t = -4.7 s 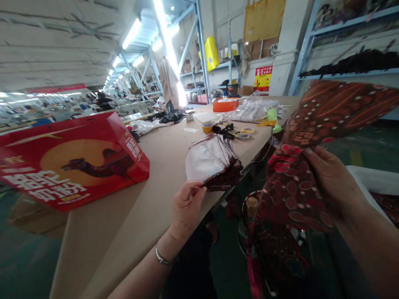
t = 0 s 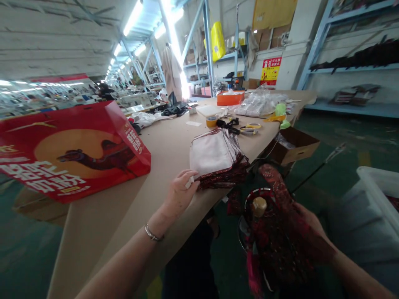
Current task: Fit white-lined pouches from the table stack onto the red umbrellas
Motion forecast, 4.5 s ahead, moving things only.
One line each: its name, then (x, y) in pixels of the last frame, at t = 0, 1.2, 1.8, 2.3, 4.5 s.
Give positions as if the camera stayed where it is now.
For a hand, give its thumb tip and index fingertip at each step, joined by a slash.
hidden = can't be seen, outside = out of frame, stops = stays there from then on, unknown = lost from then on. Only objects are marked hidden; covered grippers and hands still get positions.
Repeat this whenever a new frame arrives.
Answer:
red patterned pouch with white lining: (288, 208) (272, 237) stops
red patterned pouch with white lining: (210, 155) (204, 151) (205, 148) (196, 157) (257, 219)
left hand: (197, 181)/(199, 175) (197, 168)/(199, 169) (182, 144)/(189, 143) (171, 169)/(166, 166) (243, 215)/(243, 214)
right hand: (285, 217)/(285, 216) (205, 165)/(208, 168) (215, 150)/(214, 147) (219, 176)/(206, 166) unknown

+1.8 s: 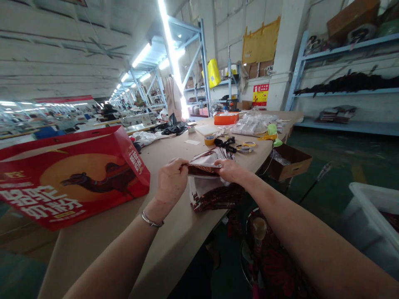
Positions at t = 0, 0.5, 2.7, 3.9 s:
red patterned pouch with white lining: (206, 169) (199, 180) (260, 242) (283, 265)
left hand: (185, 166)/(191, 165) (176, 193)/(172, 190) (245, 238)/(246, 237) (203, 191)/(206, 189)
right hand: (215, 170)/(214, 167) (220, 197)/(208, 187) unknown

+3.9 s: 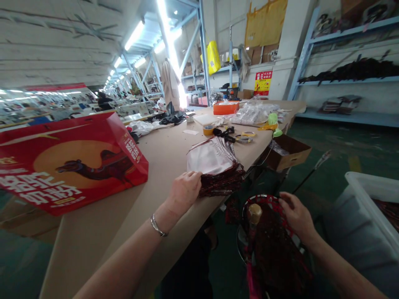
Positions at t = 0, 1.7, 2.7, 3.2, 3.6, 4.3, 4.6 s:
red patterned pouch with white lining: (208, 160) (267, 222) (253, 206) (249, 222) (294, 169) (277, 248) (277, 248)
left hand: (199, 178)/(202, 177) (250, 202)/(247, 206) (247, 212)/(248, 206) (235, 227)/(233, 223) (227, 187)/(226, 183) (204, 171)/(210, 171) (199, 172)/(207, 171)
right hand: (278, 203)/(276, 199) (278, 200)/(266, 206) (254, 211)/(247, 216) (262, 230)/(257, 215) (290, 166)/(273, 168) (278, 198)/(279, 192) (214, 162)/(209, 159)

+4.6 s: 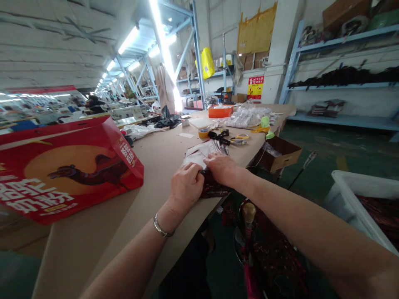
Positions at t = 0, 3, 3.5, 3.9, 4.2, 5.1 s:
red patterned pouch with white lining: (203, 158) (250, 220) (269, 140) (271, 235) (271, 241) (271, 241)
left hand: (196, 174)/(203, 174) (238, 220)/(235, 213) (215, 155)/(219, 150) (192, 185)/(193, 185) (203, 183)/(201, 175) (199, 178)/(200, 179)

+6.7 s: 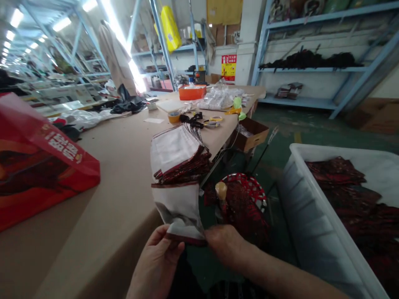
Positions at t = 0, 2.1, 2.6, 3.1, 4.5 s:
red patterned pouch with white lining: (180, 212) (219, 200) (214, 193) hidden (238, 224)
red patterned pouch with white lining: (173, 150) (173, 150) (173, 150) (173, 150) (174, 178)
left hand: (178, 231)/(171, 228) (205, 202)/(206, 196) (200, 194)/(202, 193) (163, 170)/(164, 164) (179, 192)/(178, 194)

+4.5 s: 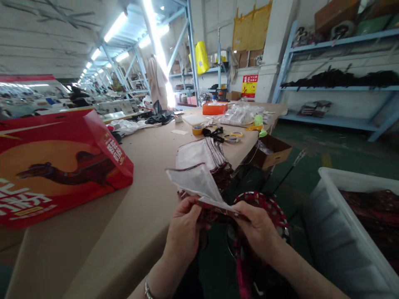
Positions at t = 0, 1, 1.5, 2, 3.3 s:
red patterned pouch with white lining: (199, 189) (241, 217) (245, 217) (238, 214) (255, 235)
left hand: (208, 204)/(205, 206) (236, 214)/(235, 218) (233, 225)/(232, 207) (219, 210)/(216, 215) (185, 181)/(187, 182)
right hand: (232, 215)/(225, 217) (242, 206)/(238, 212) (245, 212)/(239, 218) (252, 215)/(248, 218) (258, 190)/(254, 185)

